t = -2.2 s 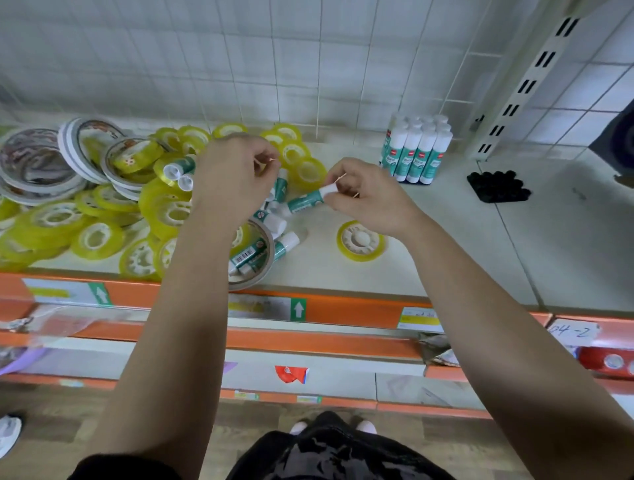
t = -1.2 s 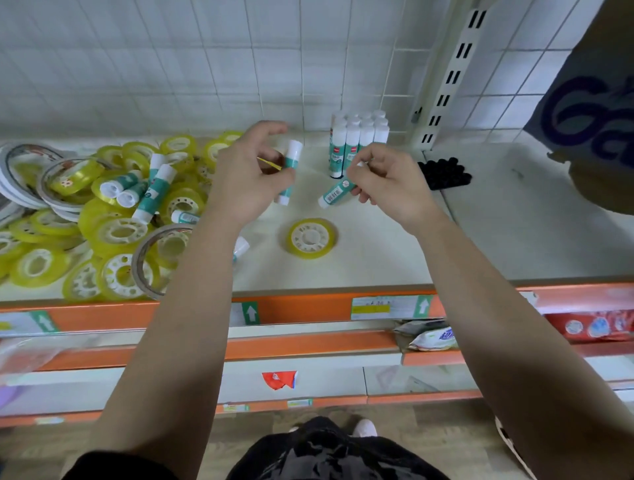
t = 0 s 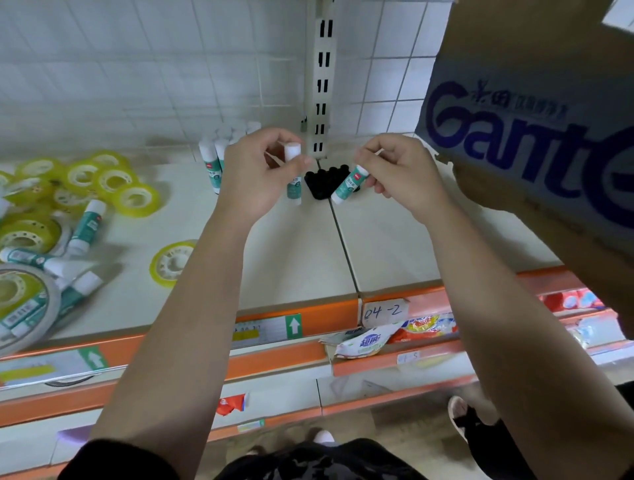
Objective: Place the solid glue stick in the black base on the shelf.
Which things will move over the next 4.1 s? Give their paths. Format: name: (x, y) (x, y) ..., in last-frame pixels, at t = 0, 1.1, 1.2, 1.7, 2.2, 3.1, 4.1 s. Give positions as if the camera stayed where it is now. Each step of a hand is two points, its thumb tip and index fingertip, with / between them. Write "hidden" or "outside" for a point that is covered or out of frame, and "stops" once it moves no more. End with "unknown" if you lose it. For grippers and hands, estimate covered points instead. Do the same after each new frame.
green and white glue stick: (351, 183) (312, 156) (311, 156) (310, 156) (298, 154) hidden (298, 156)
green and white glue stick: (293, 173) (271, 176) (271, 176) (273, 175) (271, 175) (299, 146) (312, 149)
left hand: (310, 156)/(301, 147) (281, 160)/(274, 149) (281, 160)/(274, 149) (282, 160)/(274, 150) (280, 159)/(274, 149) (307, 119)/(299, 116) (322, 128)/(315, 123)
right hand: (355, 154)/(358, 164) (311, 135)/(310, 137) (307, 137)/(312, 142) (301, 142)/(314, 149) (291, 137)/(298, 141) (343, 152)/(339, 151) (364, 178)/(359, 174)

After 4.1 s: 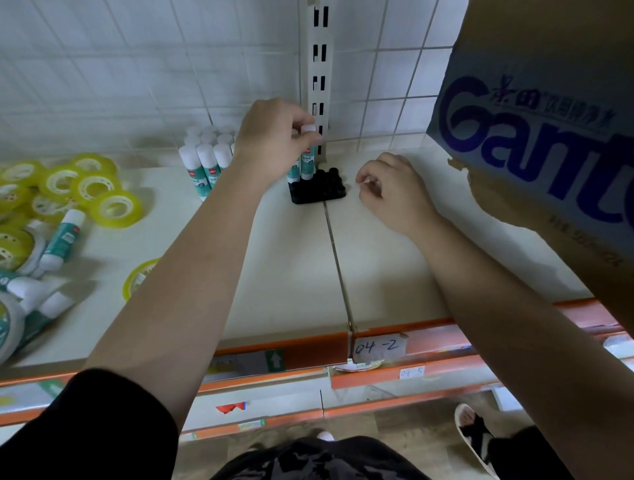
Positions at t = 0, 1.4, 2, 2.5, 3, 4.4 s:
green and white glue stick: (15, 282) (15, 282) (15, 282) hidden hidden (72, 210)
left hand: (318, 131)/(312, 125) (316, 141)/(305, 140) (287, 131)/(282, 109) (74, 201)/(76, 183) outside outside
right hand: (366, 185)/(361, 181) (366, 185)/(361, 181) (354, 158)/(352, 156) (140, 175)/(147, 172) (9, 284)/(28, 278) (97, 217)/(78, 200)

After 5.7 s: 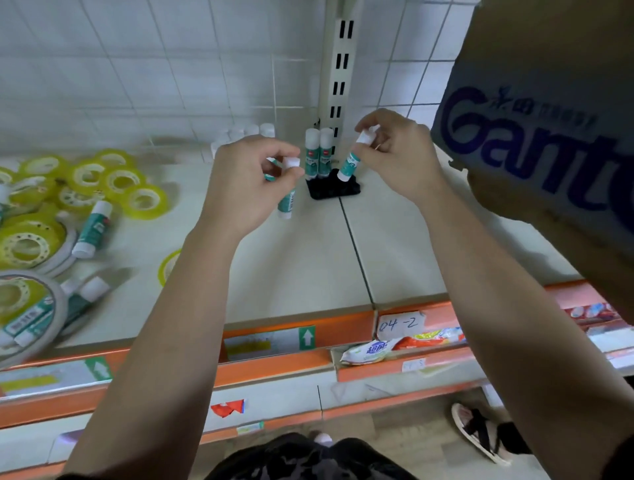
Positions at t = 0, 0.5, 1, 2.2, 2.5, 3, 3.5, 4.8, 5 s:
green and white glue stick: (356, 156) (343, 150) (337, 153) (337, 152) (336, 157) stops
green and white glue stick: (288, 188) (286, 184) (285, 187) (295, 185) (334, 159) (356, 144) (351, 149) stops
left hand: (297, 167)/(299, 157) (292, 165)/(294, 155) (289, 166)/(292, 157) (299, 165)/(304, 156) (345, 144)/(339, 133) (374, 125)/(364, 109) (368, 136)/(352, 129) (358, 135)/(345, 129) (356, 134)/(345, 129)
right hand: (360, 144)/(359, 135) (349, 140)/(348, 127) (343, 145)/(340, 135) (342, 150)/(338, 121) (379, 168)/(372, 162) (382, 189)/(379, 187) stops

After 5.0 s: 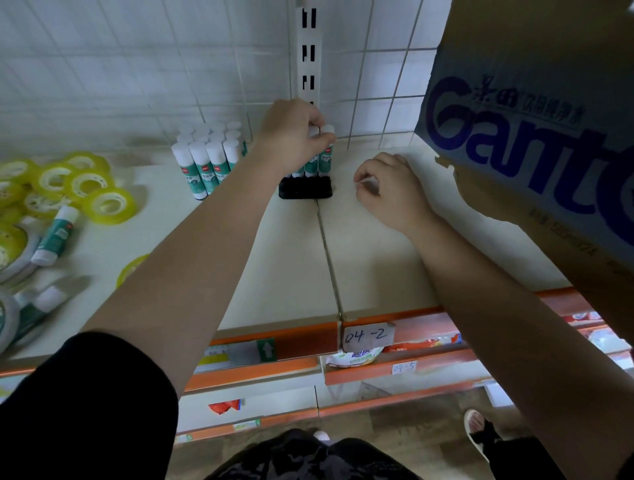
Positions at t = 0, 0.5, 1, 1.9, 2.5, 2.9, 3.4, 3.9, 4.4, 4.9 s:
green and white glue stick: (55, 236) (55, 236) (55, 236) (60, 232) (64, 230) (78, 213) (148, 179) (279, 165) (284, 157) (279, 161)
green and white glue stick: hidden outside outside outside outside outside (34, 179) (215, 177) (229, 176) (227, 179)
left hand: (330, 131)/(321, 125) (302, 138)/(297, 125) (29, 216)/(37, 200) outside outside (0, 198)/outside (43, 145)/(41, 131) (222, 157)/(221, 142) (236, 157)/(232, 146) (233, 158)/(229, 144)
right hand: (362, 185)/(360, 182) (344, 159)/(342, 156) (125, 203)/(123, 198) (54, 220)/(57, 203) (62, 215)/(65, 206) (77, 194)/(75, 192) (163, 177)/(154, 168) (285, 153)/(289, 143) (288, 139)/(296, 132) (283, 145)/(287, 134)

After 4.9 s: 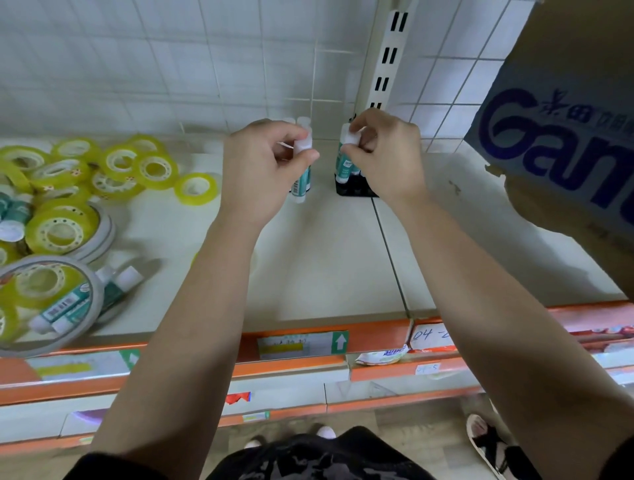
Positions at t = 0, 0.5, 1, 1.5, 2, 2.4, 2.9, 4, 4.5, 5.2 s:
green and white glue stick: (300, 172) (305, 173) (336, 161) (363, 156) (369, 151) (371, 145) (360, 159) (360, 162) (357, 161) (351, 158)
left hand: (312, 153)/(307, 139) (315, 153)/(312, 140) (349, 135)/(344, 118) (389, 133)/(380, 116) (370, 138)/(378, 119) (376, 133)/(380, 109) (369, 136)/(373, 121) (375, 137)/(370, 131) (238, 152)/(235, 144) (36, 242)/(49, 244)
right hand: (351, 143)/(355, 132) (344, 147)/(354, 138) (365, 142)/(371, 124) (414, 182)/(405, 180) (410, 186)/(403, 182) (410, 186)/(403, 182) (410, 185)/(403, 181) (410, 177)/(403, 173) (299, 157)/(292, 154) (117, 276)/(118, 263)

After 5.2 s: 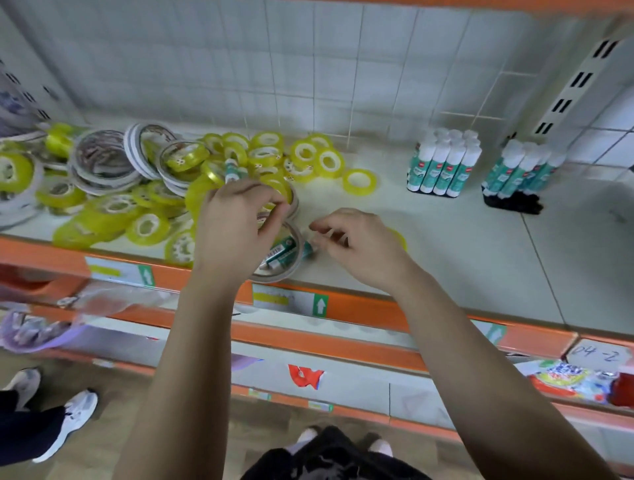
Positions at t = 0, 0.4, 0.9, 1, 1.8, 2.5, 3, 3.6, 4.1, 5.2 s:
green and white glue stick: (300, 251) (303, 248) (326, 230) (334, 226) (366, 228) (391, 224) (388, 221) (395, 221) (479, 205) (557, 176)
green and white glue stick: (279, 251) (279, 251) (279, 251) (279, 251) (279, 251) (279, 251) (279, 251) (306, 215) (408, 190) (506, 188)
large white tape ring: (270, 250) (270, 250) (270, 250) (270, 250) (278, 247) (330, 193) stops
left hand: (283, 201)/(282, 204) (278, 204)/(279, 205) (281, 203)/(283, 202) (283, 203)/(285, 202) (288, 215)/(290, 211) (319, 169)/(316, 166) (305, 187)/(306, 188) (313, 213)/(307, 205) (412, 160)/(413, 156) (490, 168)/(505, 159)
right hand: (313, 238)/(310, 229) (323, 240)/(316, 230) (341, 207)/(339, 213) (349, 198)/(349, 206) (379, 196)/(375, 207) (402, 190)/(400, 204) (400, 188)/(397, 201) (409, 191)/(404, 200) (489, 164)/(488, 180) (568, 167)/(574, 156)

